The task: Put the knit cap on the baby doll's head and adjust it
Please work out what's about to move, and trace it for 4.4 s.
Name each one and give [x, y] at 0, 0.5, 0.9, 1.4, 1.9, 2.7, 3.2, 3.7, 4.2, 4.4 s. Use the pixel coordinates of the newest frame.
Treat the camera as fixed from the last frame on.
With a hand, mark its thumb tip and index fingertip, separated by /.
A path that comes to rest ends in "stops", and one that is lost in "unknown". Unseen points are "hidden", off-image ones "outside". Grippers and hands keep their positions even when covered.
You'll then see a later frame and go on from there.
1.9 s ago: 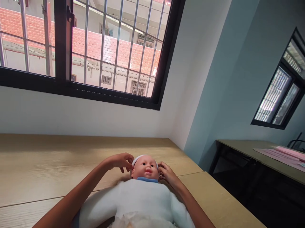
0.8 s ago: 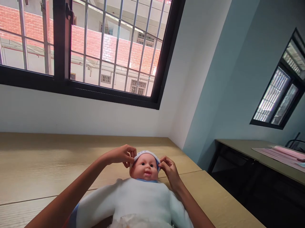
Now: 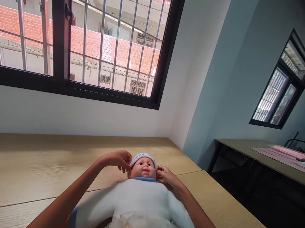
left hand: [130, 172]/[129, 167] [128, 174]/[129, 164] [131, 170]/[131, 164] [128, 165]/[131, 162] [129, 167]/[131, 163] [140, 160]/[137, 157] [138, 163]/[135, 163] [137, 164]/[134, 161] [141, 159]/[139, 159] [143, 157]/[141, 158]

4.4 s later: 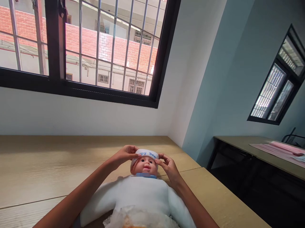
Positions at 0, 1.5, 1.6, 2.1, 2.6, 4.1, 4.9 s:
left hand: [142, 156]/[140, 157] [145, 156]/[144, 158] [144, 156]/[143, 158] [143, 150]/[139, 154] [145, 149]/[141, 152] [137, 155]/[137, 156] [136, 152]/[134, 158]
right hand: [155, 160]/[154, 158] [152, 159]/[151, 158] [151, 159]/[153, 159] [155, 157]/[155, 161] [157, 152]/[156, 156] [156, 159]/[155, 158] [156, 160]/[157, 161]

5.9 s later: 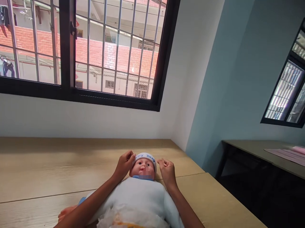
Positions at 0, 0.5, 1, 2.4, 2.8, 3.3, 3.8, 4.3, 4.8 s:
left hand: [136, 156]/[131, 162] [135, 158]/[135, 161] [139, 157]/[140, 157] [135, 166]/[134, 162] [137, 164]/[137, 162] [136, 164]/[133, 161] [134, 161]/[133, 161] stops
right hand: [158, 160]/[167, 168] [157, 158]/[163, 169] [155, 160]/[154, 160] [155, 162]/[153, 159] [156, 162]/[155, 159] stops

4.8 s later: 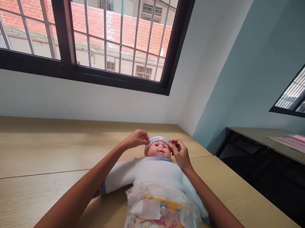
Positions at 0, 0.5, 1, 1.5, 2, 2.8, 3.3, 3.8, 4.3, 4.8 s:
left hand: [148, 144]/[148, 144] [149, 145]/[147, 144] [147, 144]/[147, 144] [150, 145]/[149, 142] [153, 142]/[152, 141] [155, 140]/[155, 139] [155, 140]/[155, 139] [155, 143]/[150, 144] [154, 144]/[154, 144] [156, 143]/[155, 145]
right hand: [170, 144]/[169, 143] [170, 144]/[169, 143] [170, 144]/[169, 144] [171, 145]/[169, 143] [169, 144]/[169, 143] [169, 143]/[168, 144] [169, 142]/[168, 137] [167, 144]/[164, 140] [169, 147]/[163, 145] [169, 146]/[167, 148]

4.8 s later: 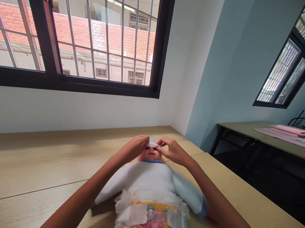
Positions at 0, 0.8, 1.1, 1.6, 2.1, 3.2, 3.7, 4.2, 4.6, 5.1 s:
left hand: [146, 146]/[145, 149] [150, 140]/[143, 145] [148, 138]/[144, 142] [148, 138]/[146, 142] [150, 131]/[155, 136] [146, 136]/[144, 138] [144, 147]/[143, 145] [146, 145]/[146, 143] [151, 144]/[148, 143] [151, 144]/[148, 144]
right hand: [159, 148]/[158, 150] [154, 140]/[154, 143] [153, 139]/[153, 143] [156, 138]/[150, 140] [162, 137]/[151, 134] [161, 141]/[158, 137] [162, 143]/[159, 140] [156, 144]/[155, 142] [155, 144]/[155, 143] [155, 145]/[157, 145]

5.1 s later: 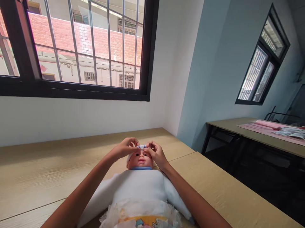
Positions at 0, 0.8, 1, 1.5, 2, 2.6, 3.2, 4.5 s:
left hand: [142, 149]/[138, 149] [144, 147]/[144, 148] stops

